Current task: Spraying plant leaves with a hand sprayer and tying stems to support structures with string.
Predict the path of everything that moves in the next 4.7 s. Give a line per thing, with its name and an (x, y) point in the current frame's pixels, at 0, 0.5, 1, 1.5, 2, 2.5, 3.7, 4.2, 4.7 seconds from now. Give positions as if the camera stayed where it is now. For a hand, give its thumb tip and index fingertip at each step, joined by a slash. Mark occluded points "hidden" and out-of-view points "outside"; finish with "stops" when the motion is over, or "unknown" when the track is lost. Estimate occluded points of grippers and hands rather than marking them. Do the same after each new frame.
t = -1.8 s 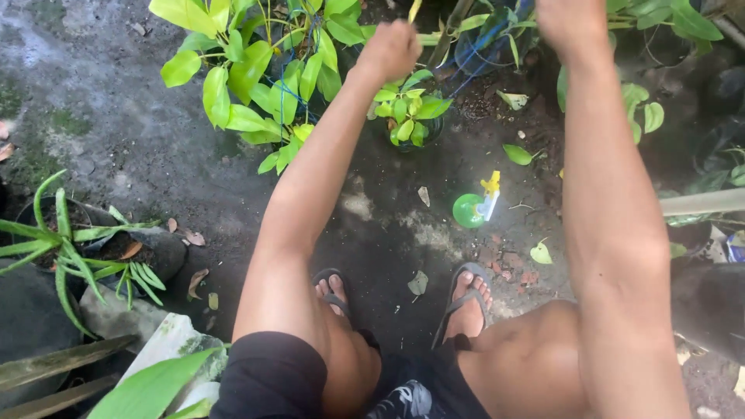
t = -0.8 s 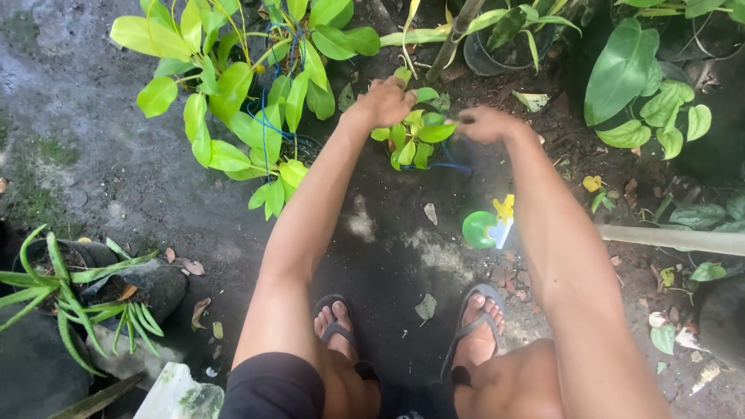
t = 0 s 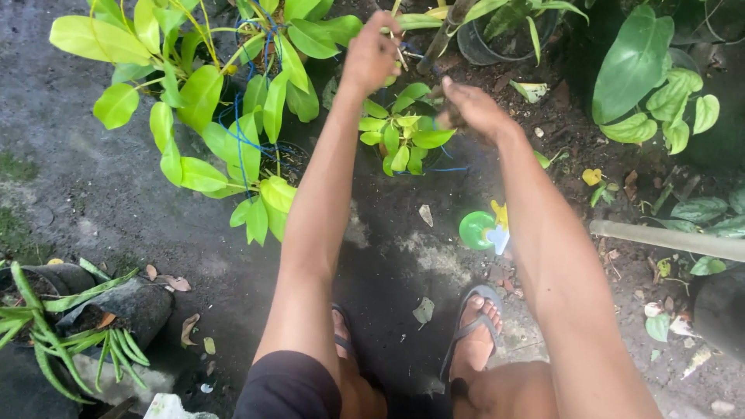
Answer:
small potted plant with blue string hanger: (404, 137) (407, 136) (413, 143) (420, 152) (419, 154) (414, 141) (416, 134) (420, 146) (431, 148)
left hand: (390, 52)/(400, 34) (379, 104)/(380, 118) (381, 140)/(379, 140) (401, 179)/(397, 164) (397, 170)/(395, 159) (402, 156)/(394, 143) (394, 157)/(390, 147) (394, 174)/(391, 149) (443, 152)/(426, 117)
right hand: (444, 80)/(428, 100) (445, 148)/(447, 151) (482, 134)/(487, 133) (453, 166)/(452, 147) (472, 158)/(473, 152) (438, 169)/(440, 163) (424, 159)/(452, 165) (453, 160)/(458, 153) (438, 157)/(444, 149)

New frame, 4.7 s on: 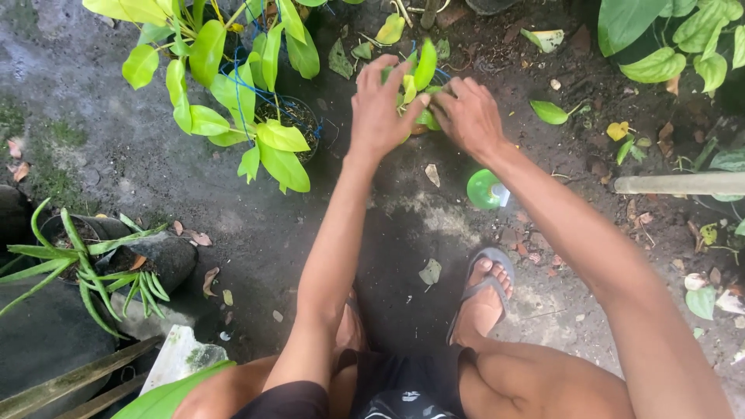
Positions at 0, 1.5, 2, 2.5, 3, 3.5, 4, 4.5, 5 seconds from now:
green spray bottle with yellow and white trigger: (487, 190) (487, 190) (487, 190) (487, 190) (487, 190) (487, 190) (487, 190) (475, 194) (457, 222)
left hand: (427, 94)/(410, 61) (400, 139)/(377, 111) (385, 126)/(385, 98) (405, 101)/(396, 87) (390, 83)/(388, 85) (403, 118)/(399, 79) (395, 114)/(383, 81) (391, 147)/(368, 103) (386, 133)/(373, 101)
right hand: (431, 108)/(436, 99) (426, 141)/(438, 144) (427, 124)/(427, 127) (426, 138)/(432, 145) (433, 135)/(445, 132) (454, 108)/(457, 110) (536, 166)/(527, 143) (459, 204)/(480, 175) (437, 217)/(447, 203)

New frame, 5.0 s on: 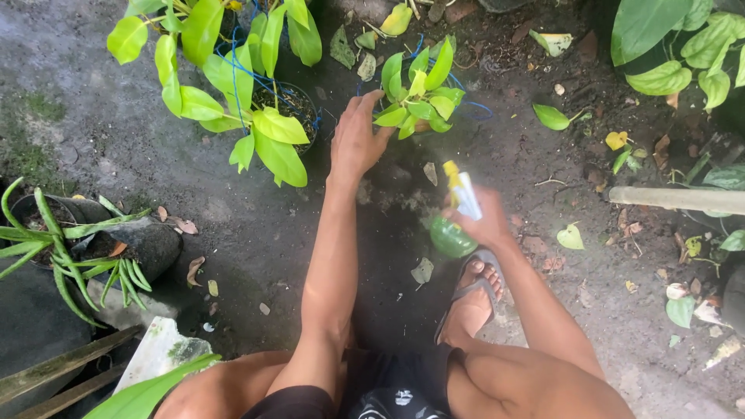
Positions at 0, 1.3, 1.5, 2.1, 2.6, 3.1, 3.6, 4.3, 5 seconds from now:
small potted plant with blue string hanger: (417, 98) (418, 101) (418, 101) (418, 101) (418, 101) (418, 101) (418, 103) (437, 97) (419, 109)
green spray bottle with yellow and white trigger: (456, 223) (471, 196) (469, 169) (480, 165) (491, 168) (502, 163) stops
left hand: (391, 129)/(380, 94) (363, 93)/(352, 74) (365, 82)/(356, 61) (362, 88)/(361, 69) (360, 89)/(364, 72) (365, 75)/(369, 58) (389, 59)/(400, 35) (424, 105)/(432, 69) (415, 99)/(424, 76)
right hand: (436, 217)/(447, 203) (477, 205)/(482, 170) (499, 135)/(495, 130) (486, 127)/(487, 124) (527, 152)/(529, 148) (539, 134)/(546, 133) (450, 61)/(452, 80) outside outside

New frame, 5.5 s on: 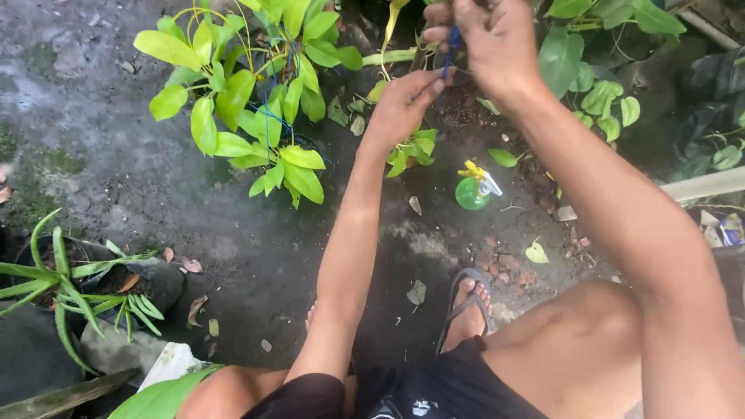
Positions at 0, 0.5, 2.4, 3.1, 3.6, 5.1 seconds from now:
small potted plant with blue string hanger: (414, 149) (461, 123) hidden hidden hidden hidden
long-leaved plant in black pot with blue string hanger: (291, 159) (291, 159) (291, 159) (291, 159) (291, 159) (317, 186)
left hand: (444, 83)/(453, 72) (517, 30)/(523, 37) unknown
right hand: (459, 2)/outside outside unknown

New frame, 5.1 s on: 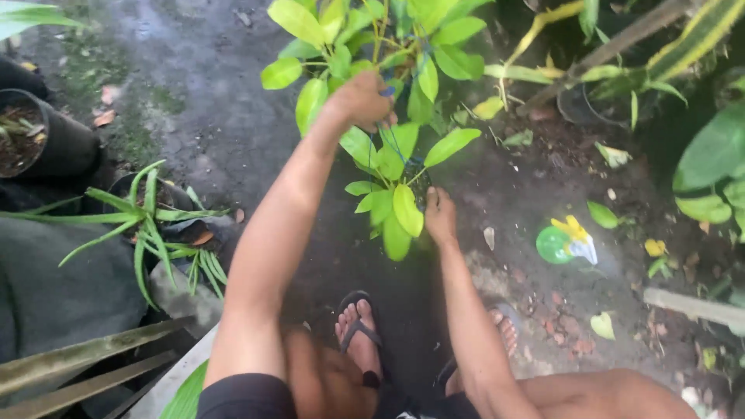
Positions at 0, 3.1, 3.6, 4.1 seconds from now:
green spray bottle with yellow and white trigger: (559, 243) (559, 243) (557, 241) (551, 287)
long-leaved plant in black pot with blue string hanger: (399, 186) hidden hidden (613, 222)
right hand: (433, 189)/(428, 191) (716, 174)/(705, 156) (552, 261)/(579, 233) (576, 258)/(567, 263)

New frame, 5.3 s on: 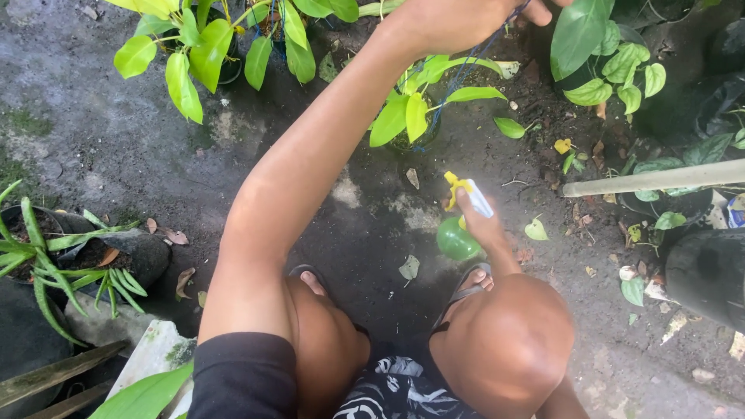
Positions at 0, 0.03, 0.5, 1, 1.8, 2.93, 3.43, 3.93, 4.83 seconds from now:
green spray bottle with yellow and white trigger: (460, 229) (458, 229) (452, 204) (454, 195) (464, 208) (474, 189) stops
long-leaved plant in black pot with blue string hanger: hidden hidden hidden (414, 100) (421, 110) (426, 109) (420, 106) (430, 102) (414, 99)
right hand: (448, 186)/(446, 198) (445, 187)/(444, 200) (451, 182)/(458, 183) (456, 174)/(460, 176) (462, 180)/(464, 178) (492, 90)/(504, 48) outside (515, 56)/(527, 70) (443, 177)/(444, 185)

